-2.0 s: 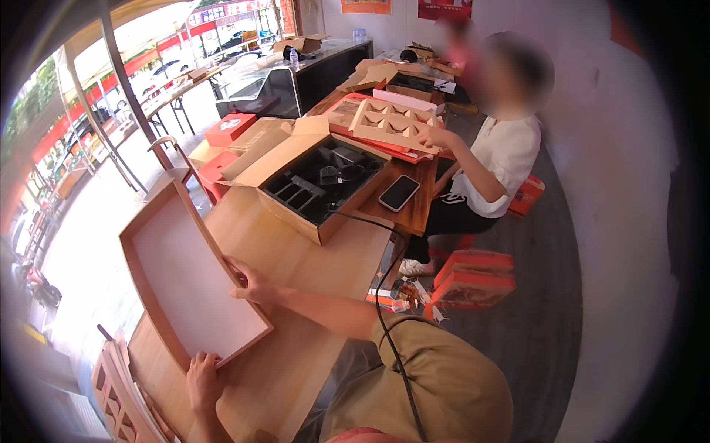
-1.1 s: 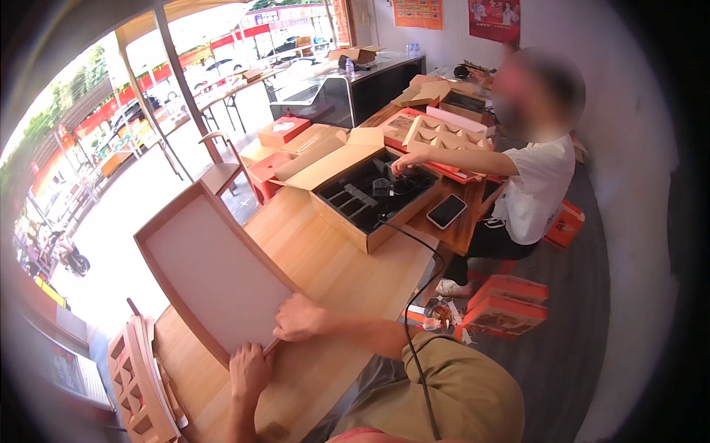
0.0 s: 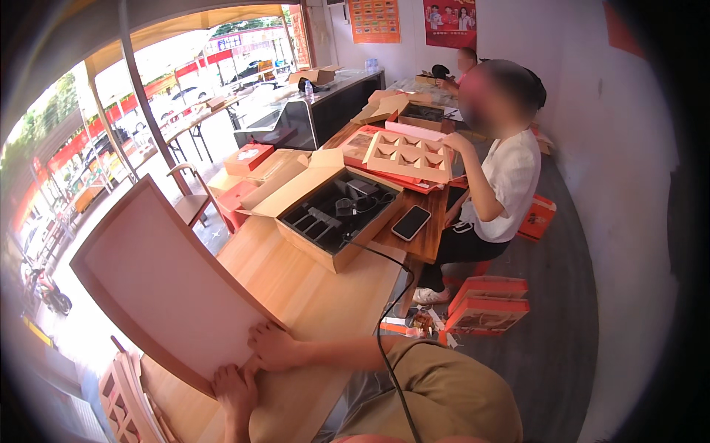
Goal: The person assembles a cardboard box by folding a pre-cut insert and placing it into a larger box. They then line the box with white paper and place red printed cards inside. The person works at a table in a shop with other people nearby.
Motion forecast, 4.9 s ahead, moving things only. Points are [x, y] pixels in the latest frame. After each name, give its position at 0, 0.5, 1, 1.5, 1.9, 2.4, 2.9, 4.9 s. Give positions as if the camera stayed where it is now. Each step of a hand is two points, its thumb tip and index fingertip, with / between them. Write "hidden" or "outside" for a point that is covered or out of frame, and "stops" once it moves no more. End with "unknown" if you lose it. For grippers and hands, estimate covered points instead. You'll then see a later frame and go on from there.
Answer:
brown cardboard box tray with white interior: [172, 290] [167, 287] [168, 288] [174, 289] [178, 291] [211, 314] stops
left hand: [247, 371]/[237, 371] [250, 374]/[238, 375] [247, 375]/[236, 373] [248, 371]/[234, 369] [253, 373]/[234, 374] [249, 378]/[233, 374] [249, 378]/[237, 376] [275, 388]/[273, 375]
right hand: [257, 359]/[256, 343] [258, 362]/[257, 346] [256, 363]/[256, 347] [253, 366]/[256, 346] [252, 365]/[253, 347] [259, 363]/[252, 351] [254, 367]/[249, 355] [264, 368]/[266, 361]

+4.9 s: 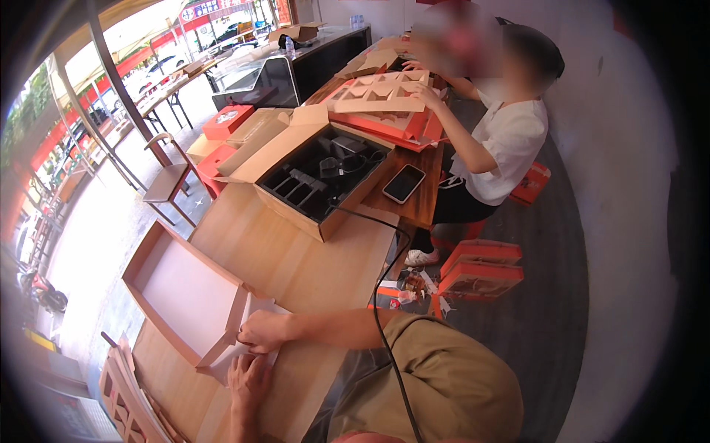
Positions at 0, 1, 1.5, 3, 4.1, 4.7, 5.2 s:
brown cardboard box tray with white interior: [191, 293] [188, 292] [185, 289] [189, 284] [180, 295] [178, 308] [196, 301]
left hand: [267, 370]/[263, 356] [297, 345]/[288, 323] [383, 335]/[391, 319] [196, 328]/[197, 329] [252, 324]/[246, 324] [216, 323]/[214, 324] [221, 351]/[206, 345]
right hand: [253, 349]/[255, 341] [235, 350]/[227, 344] [239, 357]/[229, 352] [254, 335]/[243, 317] [244, 323]/[237, 312] [254, 282]/[238, 276] [262, 279]/[250, 280]

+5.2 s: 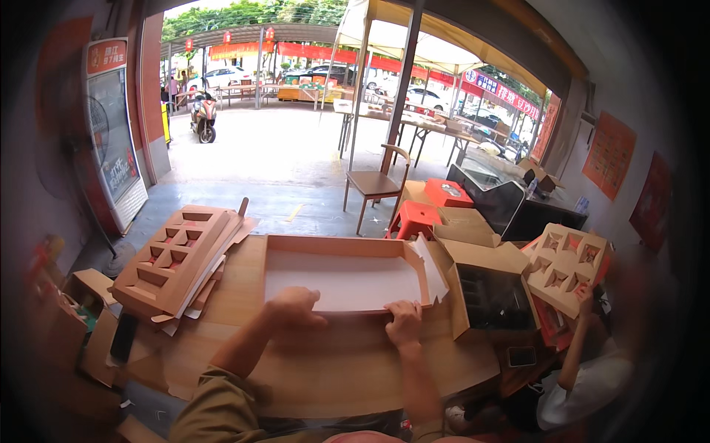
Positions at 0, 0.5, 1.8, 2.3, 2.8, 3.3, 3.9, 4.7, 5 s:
brown cardboard box tray with white interior: [344, 277] [344, 274] [351, 282] [349, 282] [352, 273] [360, 279] [357, 280] [356, 279] [346, 287]
left hand: [320, 318]/[313, 303] [285, 315]/[287, 309] [315, 357]/[296, 346] [311, 367]/[292, 349] [317, 357]/[301, 331] [306, 331]/[291, 318] [274, 342]/[272, 329] [267, 363]/[272, 334] [244, 343]/[245, 322]
right hand: [392, 317]/[386, 308] [389, 313]/[389, 299] [378, 320]/[401, 287] [374, 323]/[403, 290] [376, 310]/[401, 288] [382, 307]/[382, 293] [374, 310]/[371, 301] [375, 309]/[372, 301] [351, 321]/[352, 318]

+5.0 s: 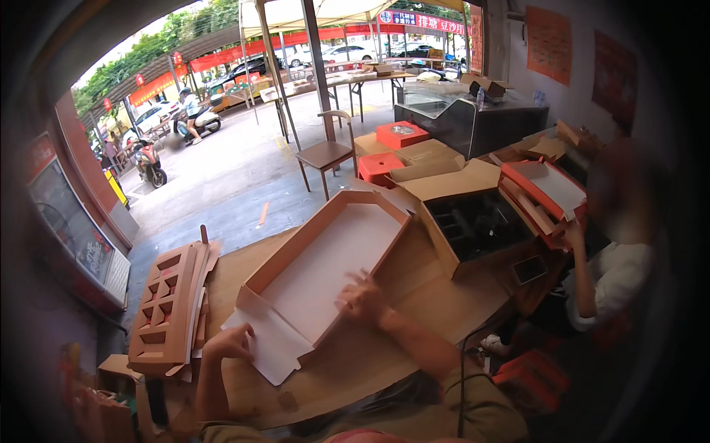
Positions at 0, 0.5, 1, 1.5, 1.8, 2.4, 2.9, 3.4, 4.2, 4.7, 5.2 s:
left hand: [255, 360]/[249, 340] [243, 324]/[237, 327] [246, 324]/[237, 318] [276, 335]/[256, 304] [283, 333]/[262, 302] [281, 334]/[252, 300] [282, 337]/[256, 300] [277, 332]/[251, 298] [267, 314]/[256, 301] stops
right hand: [341, 300]/[342, 297] [324, 329]/[338, 326] [346, 308]/[352, 308] [334, 318]/[326, 305] [312, 359]/[297, 345] [313, 357]/[300, 347] [315, 359]/[301, 350] [315, 359]/[299, 351] [317, 365]/[298, 356] stops

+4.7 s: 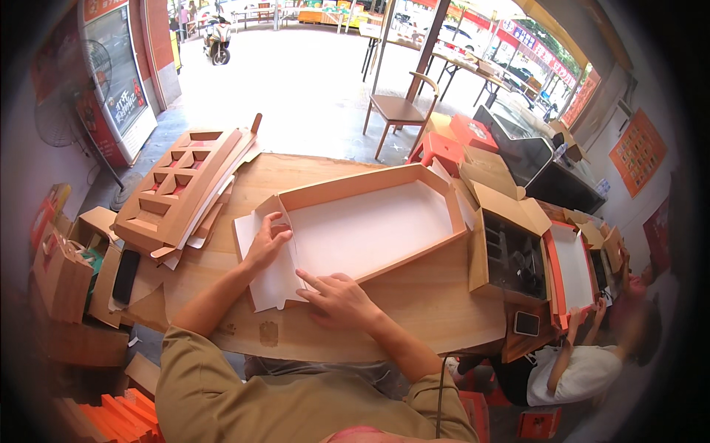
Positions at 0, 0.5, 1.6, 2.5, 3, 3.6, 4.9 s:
left hand: [288, 231]/[280, 214] [288, 232]/[280, 214] [289, 234]/[279, 215] [280, 235]/[279, 217] [286, 257]/[290, 238] [282, 264]/[268, 268] [283, 266]/[272, 267]
right hand: [316, 311]/[302, 292] [316, 314]/[302, 291] [316, 314]/[301, 288] [338, 291]/[335, 264] [349, 279]/[359, 267] [449, 238]/[453, 236] [450, 243]/[451, 246]

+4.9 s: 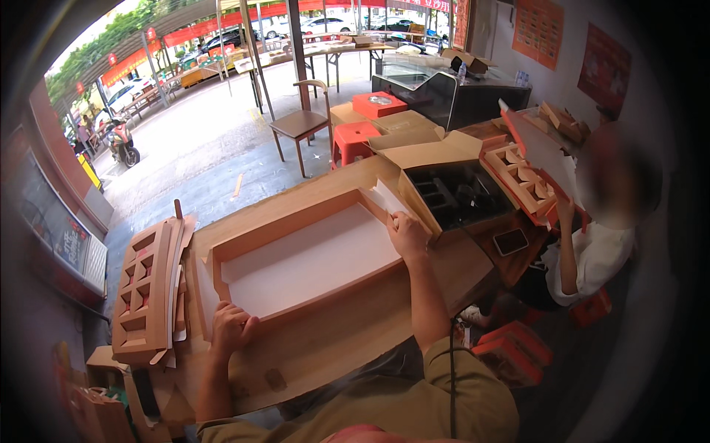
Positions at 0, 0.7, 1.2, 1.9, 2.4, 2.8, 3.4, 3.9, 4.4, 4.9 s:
brown cardboard box tray with white interior: [305, 258] [306, 256] [307, 255] [299, 247] [296, 249] [300, 246] stops
left hand: [256, 317]/[249, 323] [257, 317]/[249, 322] [264, 328]/[252, 326] [251, 311]/[252, 300] [242, 307]/[236, 300] [225, 302]/[197, 280] [224, 303]/[218, 283] [226, 300]/[222, 286] [228, 302]/[206, 279] [228, 304]/[208, 279]
right hand: [392, 217]/[395, 219] [399, 215]/[399, 212] [395, 215]/[399, 203] [397, 212]/[402, 193] [389, 214]/[387, 205] [391, 213]/[395, 200] [405, 206]/[407, 196] [414, 205]/[408, 198] [372, 232]/[373, 223] [393, 210]/[392, 206]

